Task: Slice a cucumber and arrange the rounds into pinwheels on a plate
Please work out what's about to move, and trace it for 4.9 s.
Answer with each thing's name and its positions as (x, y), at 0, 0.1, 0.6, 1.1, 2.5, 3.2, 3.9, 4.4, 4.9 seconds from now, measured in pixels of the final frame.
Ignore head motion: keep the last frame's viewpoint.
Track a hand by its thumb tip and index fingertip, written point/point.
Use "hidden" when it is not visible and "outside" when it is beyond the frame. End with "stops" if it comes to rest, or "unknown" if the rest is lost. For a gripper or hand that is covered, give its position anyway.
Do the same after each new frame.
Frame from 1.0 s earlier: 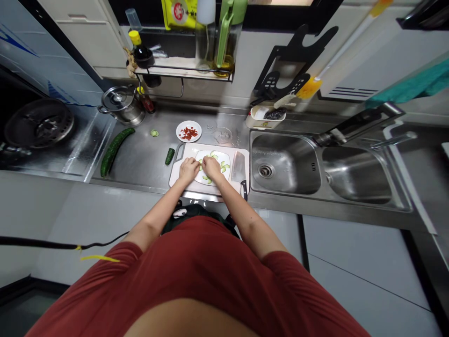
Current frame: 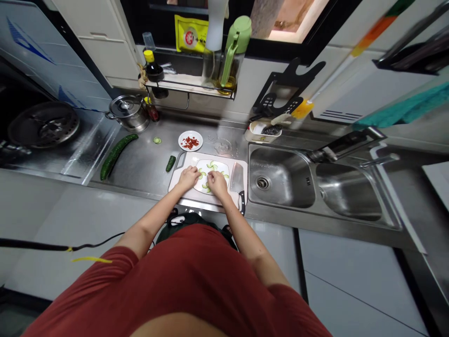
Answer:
left hand: (198, 177)/(201, 176) (198, 177)/(202, 176) (186, 151)/(188, 148) (188, 145)/(189, 145) (202, 147)/(199, 146) (213, 155)/(212, 151) (212, 154)/(210, 150) (196, 150)/(194, 147) (196, 151)/(194, 148)
right hand: (210, 176)/(208, 175) (213, 179)/(212, 177) (225, 186)/(224, 185) (227, 186)/(225, 185) (223, 162)/(221, 163) (215, 154)/(215, 155) (216, 152)/(216, 154) (201, 139)/(200, 141) (196, 148)/(196, 149)

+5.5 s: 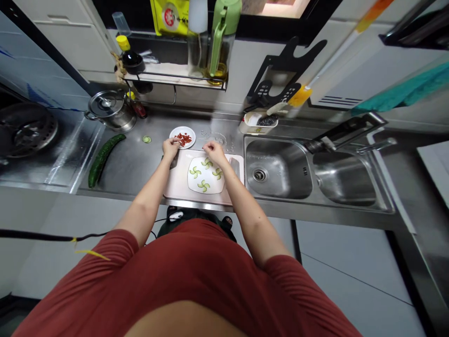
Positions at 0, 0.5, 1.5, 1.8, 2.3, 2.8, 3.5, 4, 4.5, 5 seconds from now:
small red chili slice: (179, 141) (198, 147) (207, 155) (206, 158) (207, 162) stops
left hand: (182, 143)/(180, 140) (199, 150)/(198, 149) (206, 157)/(206, 157) (204, 156)/(203, 156) (204, 163)/(205, 161) (205, 163)/(206, 162) (205, 163)/(206, 161) (205, 163)/(206, 162) (203, 161)/(204, 159) (198, 160)/(199, 158)
right hand: (204, 147)/(204, 148) (211, 152)/(211, 153) (210, 157)/(209, 157) (210, 159)/(210, 160) (209, 162)/(209, 164) (209, 162)/(209, 164) (210, 163)/(209, 163) (210, 162)/(209, 163) (216, 160)/(213, 160) (216, 167)/(215, 168)

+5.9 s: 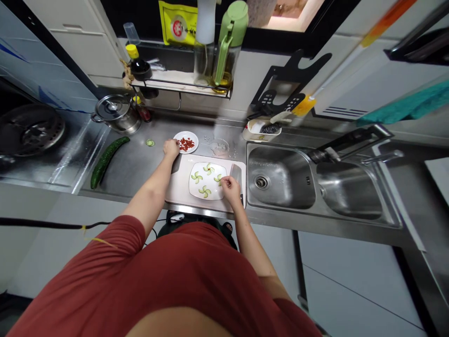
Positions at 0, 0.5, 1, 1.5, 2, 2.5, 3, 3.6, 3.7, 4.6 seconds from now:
small red chili slice: hidden (180, 144) (186, 143) (206, 158) (213, 166) (214, 171) (218, 180) stops
left hand: (178, 144)/(179, 144) (179, 143)/(179, 144) (186, 143)/(187, 144) (205, 158)/(206, 160) (211, 167)/(212, 167) (211, 173)/(214, 172) (214, 182)/(216, 181) stops
right hand: (223, 181)/(221, 181) (223, 181)/(222, 181) (221, 176)/(219, 176) (216, 163)/(215, 163) (214, 168)/(214, 169) (223, 174)/(222, 175) (222, 179)/(222, 180) stops

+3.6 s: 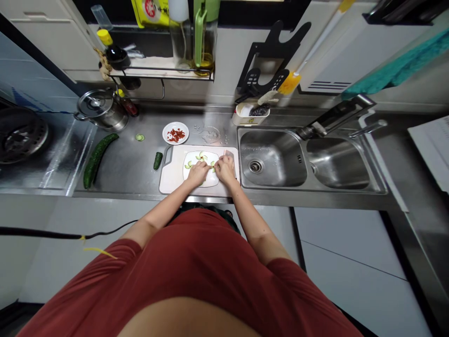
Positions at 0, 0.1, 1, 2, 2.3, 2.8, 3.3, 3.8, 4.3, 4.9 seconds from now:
left hand: (208, 171)/(211, 168) (208, 171)/(211, 168) (209, 171)/(213, 168) (209, 171)/(213, 167) (208, 171)/(213, 168) (207, 170)/(211, 167) (203, 166)/(206, 163) (179, 146)/(181, 143) (167, 138)/(168, 137) (169, 139)/(169, 138)
right hand: (216, 166)/(215, 167) (216, 166)/(215, 167) (216, 166)/(216, 166) (216, 165)/(216, 166) (216, 166)/(216, 166) (217, 165)/(217, 165) (217, 167)/(217, 168) (220, 174)/(219, 175) (223, 174)/(222, 175) (224, 174)/(223, 175)

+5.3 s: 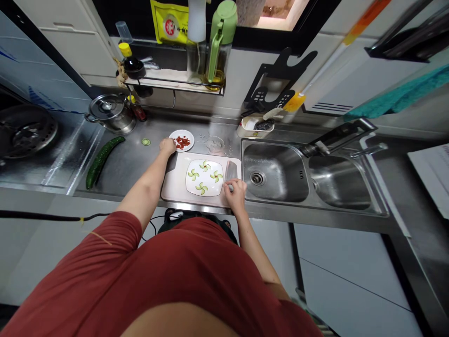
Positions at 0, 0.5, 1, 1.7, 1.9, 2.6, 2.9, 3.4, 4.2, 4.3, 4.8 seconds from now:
small red chili slice: hidden hidden hidden hidden (183, 140) (192, 147) (202, 159) (205, 169) (205, 175) (204, 173) (201, 184)
left hand: (176, 144)/(174, 143) (177, 138)/(179, 140) (174, 144)/(174, 143) (178, 144)/(178, 144) (183, 140)/(182, 141) (193, 148)/(191, 147) (202, 162)/(200, 160) (203, 170)/(204, 169) (202, 176)/(205, 174) (201, 177)/(204, 173) (199, 183)/(200, 181)
right hand: (227, 185)/(225, 186) (225, 185)/(224, 186) (225, 186)/(223, 187) (227, 189)/(225, 190) (225, 187)/(224, 189) (220, 177)/(219, 179) (215, 167)/(213, 167) (207, 170)/(206, 170) (208, 176)/(206, 176) (208, 177)/(207, 177) (204, 184)/(205, 186)

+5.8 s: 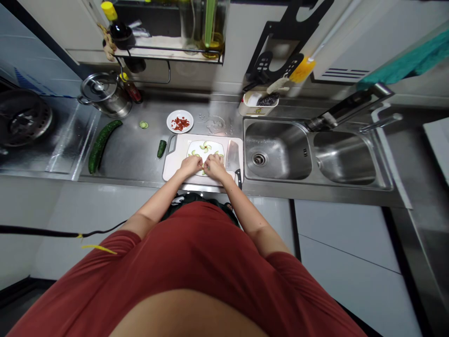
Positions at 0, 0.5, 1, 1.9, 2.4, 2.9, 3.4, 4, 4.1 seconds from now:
left hand: (203, 167)/(201, 166) (201, 166)/(200, 164) (202, 167)/(201, 166) (195, 151)/(195, 151) (176, 129)/(176, 124) (174, 125)/(177, 122) (171, 125)/(175, 122) (177, 122)/(179, 123) (178, 121)/(179, 123)
right hand: (205, 166)/(205, 168) (206, 166)/(206, 166) (205, 167)/(206, 167) (215, 163)/(215, 164) (219, 164)/(219, 166) stops

